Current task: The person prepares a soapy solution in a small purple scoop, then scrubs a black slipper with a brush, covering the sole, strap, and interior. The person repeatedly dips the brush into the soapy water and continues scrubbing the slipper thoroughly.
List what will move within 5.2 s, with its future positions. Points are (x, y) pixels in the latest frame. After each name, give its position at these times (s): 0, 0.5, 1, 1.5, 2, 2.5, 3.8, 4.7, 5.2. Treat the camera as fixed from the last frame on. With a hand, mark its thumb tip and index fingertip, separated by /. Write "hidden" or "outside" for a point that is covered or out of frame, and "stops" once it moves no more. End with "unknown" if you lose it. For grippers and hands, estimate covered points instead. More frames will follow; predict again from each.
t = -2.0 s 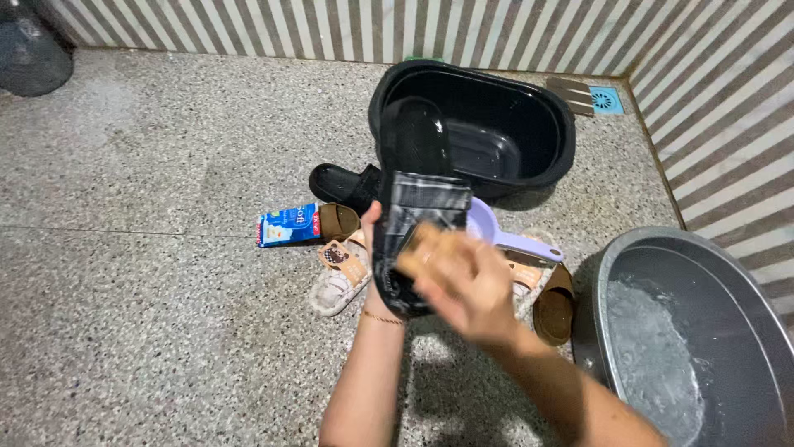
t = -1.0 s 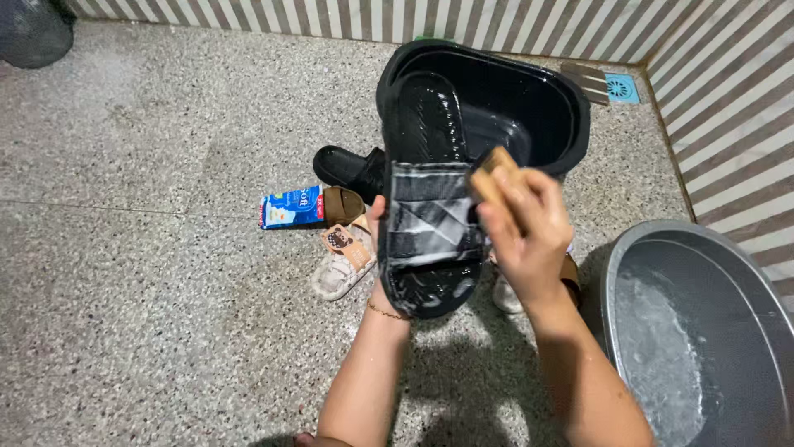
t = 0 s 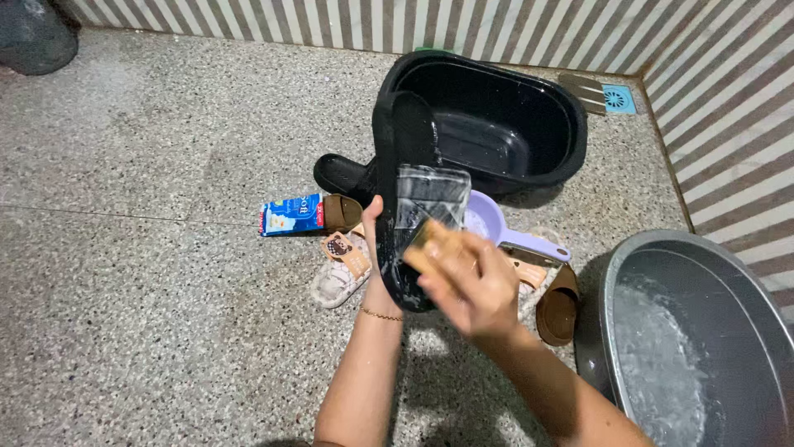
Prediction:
black slide slipper: (416, 201) (423, 194) (446, 197) (431, 194) (408, 196) (417, 206) (430, 216) (487, 203) (473, 210)
wooden scrub brush: (434, 250) (458, 233) (492, 208) (467, 226) (423, 279) (470, 219) (483, 210) (542, 200) (509, 209)
left hand: (376, 199)/(428, 191) (414, 216)/(408, 167) (442, 237)/(422, 175) (428, 229)/(412, 166) (380, 201)/(430, 194) (376, 205)/(422, 188) (379, 204)/(434, 189) (419, 218)/(439, 218) (435, 230)/(437, 206)
right hand: (429, 272)/(439, 241) (451, 249)/(461, 224) (469, 239)/(478, 206) (450, 253)/(452, 226) (419, 277)/(423, 258) (456, 244)/(461, 222) (472, 232)/(484, 204) (518, 220)/(549, 154) (488, 231)/(515, 163)

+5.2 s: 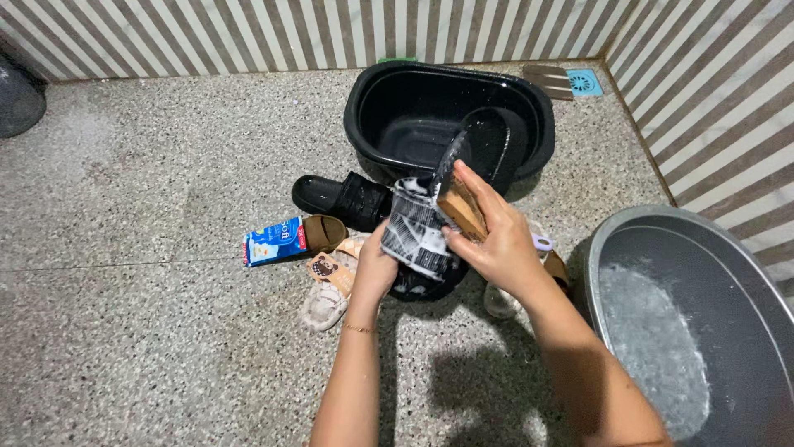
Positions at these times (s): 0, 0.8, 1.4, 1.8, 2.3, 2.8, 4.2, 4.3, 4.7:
black slide slipper: (434, 214) (410, 196) (432, 206) (422, 205) (415, 198) (424, 202) (427, 195) (418, 199) (436, 203)
wooden scrub brush: (462, 209) (403, 258) (469, 172) (464, 182) (463, 176) (475, 172) (399, 251) (437, 205) (471, 187)
left hand: (405, 237)/(404, 213) (374, 229)/(384, 218) (383, 243)/(391, 215) (374, 244)/(385, 219) (371, 233)/(381, 216) (379, 238)/(389, 218) (388, 244)/(375, 204) (391, 249)/(386, 206) (418, 258)/(393, 215)
right hand: (446, 232)/(459, 163) (390, 278)/(380, 258) (454, 188)/(462, 157) (451, 201)/(460, 168) (444, 204)/(448, 178) (457, 189)/(466, 164) (399, 257)/(393, 236) (420, 216)/(415, 198) (461, 205)/(474, 153)

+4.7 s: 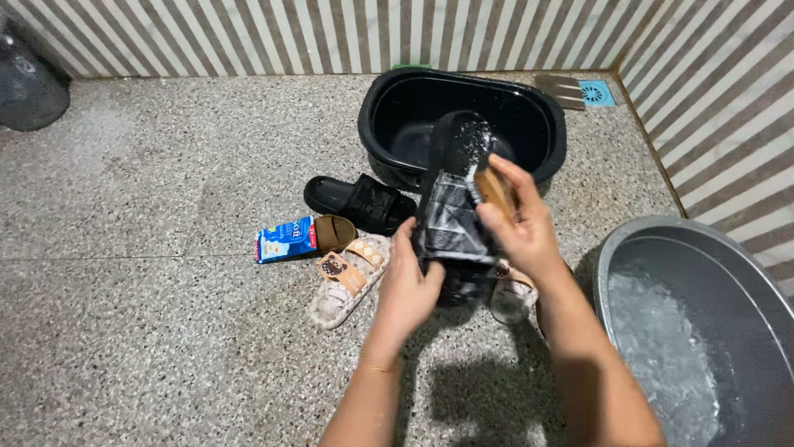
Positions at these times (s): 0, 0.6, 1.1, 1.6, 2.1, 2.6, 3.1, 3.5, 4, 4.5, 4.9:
black slide slipper: (454, 209) (390, 209) (380, 204) (381, 210) (413, 224) (413, 231) (388, 223) (398, 213) (382, 209) (367, 210) (374, 216)
wooden scrub brush: (491, 194) (426, 251) (415, 258) (427, 237) (451, 200) (452, 197) (427, 223) (439, 210) (418, 251) (403, 280) (404, 281)
left hand: (433, 262)/(410, 219) (382, 225)/(390, 198) (393, 224)/(353, 184) (377, 227)/(352, 185) (396, 232)/(410, 210) (383, 232)/(417, 222) (377, 225)/(375, 190) (410, 241)/(375, 190) (385, 234)/(355, 180) (362, 224)/(353, 177) (353, 221)/(384, 209)
right hand: (481, 211)/(495, 161) (425, 274)/(422, 235) (415, 277)/(419, 240) (422, 255)/(424, 217) (438, 219)/(448, 185) (447, 211)/(461, 174) (420, 251)/(430, 203) (431, 229)/(431, 198) (413, 269)/(409, 238) (401, 295)/(399, 265) (413, 289)/(409, 257)

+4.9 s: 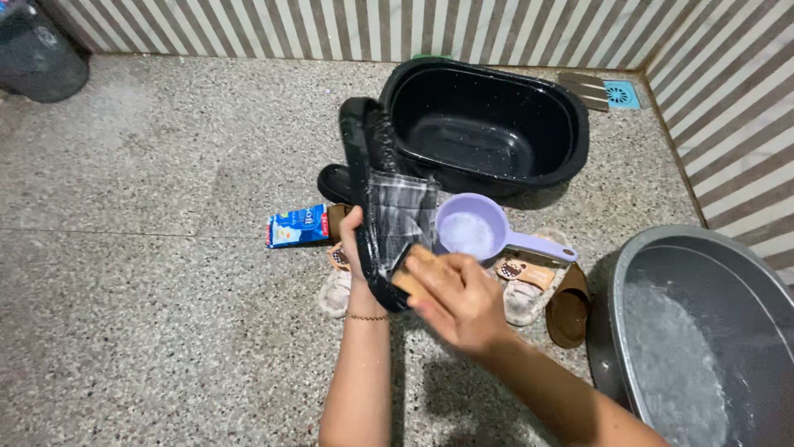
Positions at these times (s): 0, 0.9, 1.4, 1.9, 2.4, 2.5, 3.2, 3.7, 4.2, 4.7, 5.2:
black slide slipper: (385, 206) (407, 219) (414, 221) (425, 227) (424, 231) (427, 228) (435, 213) (431, 257) (432, 270) (420, 238) (413, 234)
wooden scrub brush: (413, 274) (431, 264) (453, 232) (478, 193) (486, 196) (495, 219) (497, 210) (449, 228) (438, 223) (434, 257) (425, 264)
left hand: (363, 210)/(395, 199) (365, 213)/(410, 196) (368, 209)/(430, 193) (371, 212)/(428, 197) (377, 206)/(439, 194) (391, 201)/(459, 199) (443, 261)/(428, 208) (411, 228)/(414, 191) (413, 227)/(437, 202) (398, 213)/(407, 178) (382, 211)/(387, 178)
right hand: (422, 283)/(420, 250) (429, 283)/(422, 256) (446, 261)/(445, 225) (469, 218)/(470, 185) (486, 203)/(492, 167) (506, 212)/(509, 167) (512, 188)/(486, 196) (437, 245)/(456, 200) (429, 251)/(446, 206) (420, 277)/(432, 234) (418, 283)/(431, 241)

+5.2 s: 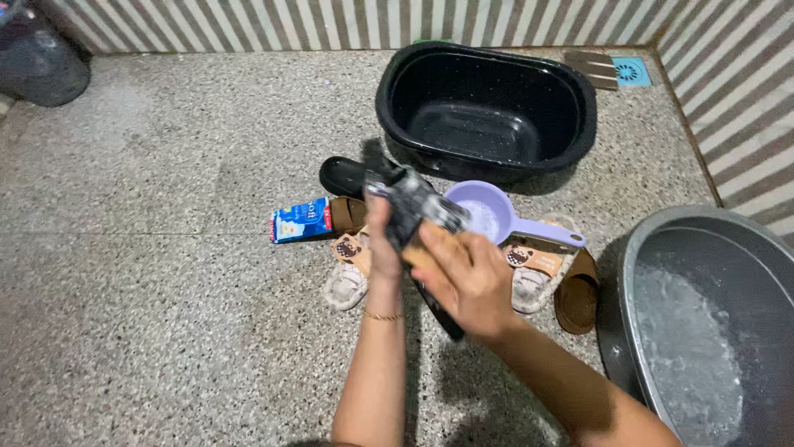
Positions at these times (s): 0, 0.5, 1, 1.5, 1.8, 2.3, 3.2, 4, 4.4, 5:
black slide slipper: (412, 223) (415, 222) (396, 220) (404, 236) (392, 222) (332, 202) (346, 179) (375, 189) (370, 186) (371, 183)
wooden scrub brush: (424, 253) (417, 256) (421, 254) (423, 226) (446, 206) (463, 214) (385, 252) (402, 238) (392, 245) (409, 245)
left hand: (380, 201)/(384, 168) (380, 201)/(382, 167) (347, 199)/(374, 179) (366, 225)/(399, 208) (366, 221)/(393, 206) (294, 210)/(346, 183) (320, 192)/(362, 177) (351, 196)/(387, 184) (330, 200)/(374, 176) (333, 197)/(378, 173)
right hand: (418, 272)/(430, 230) (408, 283)/(420, 238) (413, 274)/(422, 227) (439, 205)/(416, 194) (450, 176)/(433, 184) (461, 230)/(463, 200) (378, 282)/(371, 242) (397, 265)/(390, 229) (398, 272)/(391, 233) (412, 270)/(397, 237)

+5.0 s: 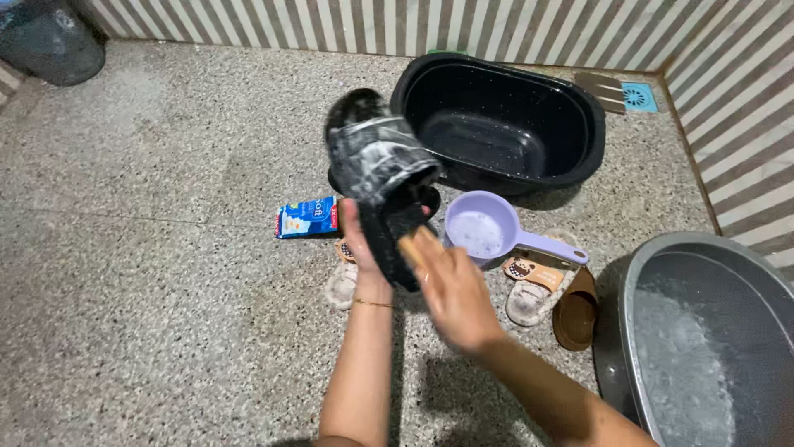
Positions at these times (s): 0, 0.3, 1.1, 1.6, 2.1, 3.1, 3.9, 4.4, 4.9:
black slide slipper: (385, 186) (411, 198) (442, 206) (403, 193) (370, 184) (370, 180) (402, 184) (356, 178) (348, 184)
wooden scrub brush: (419, 250) (430, 229) (430, 222) (430, 217) (424, 249) (424, 242) (420, 226) (400, 255) (398, 257)
left hand: (347, 199)/(392, 177) (375, 202)/(417, 181) (402, 216)/(440, 197) (368, 198)/(407, 177) (336, 196)/(388, 177) (347, 192)/(387, 174) (376, 201)/(399, 186) (317, 200)/(378, 177) (314, 199)/(372, 174)
right hand: (421, 274)/(408, 241) (431, 250)/(438, 209) (446, 217)/(446, 196) (431, 242)/(433, 203) (424, 274)/(410, 237) (427, 271)/(426, 233) (423, 258)/(422, 218) (408, 279)/(400, 243) (407, 281)/(398, 247)

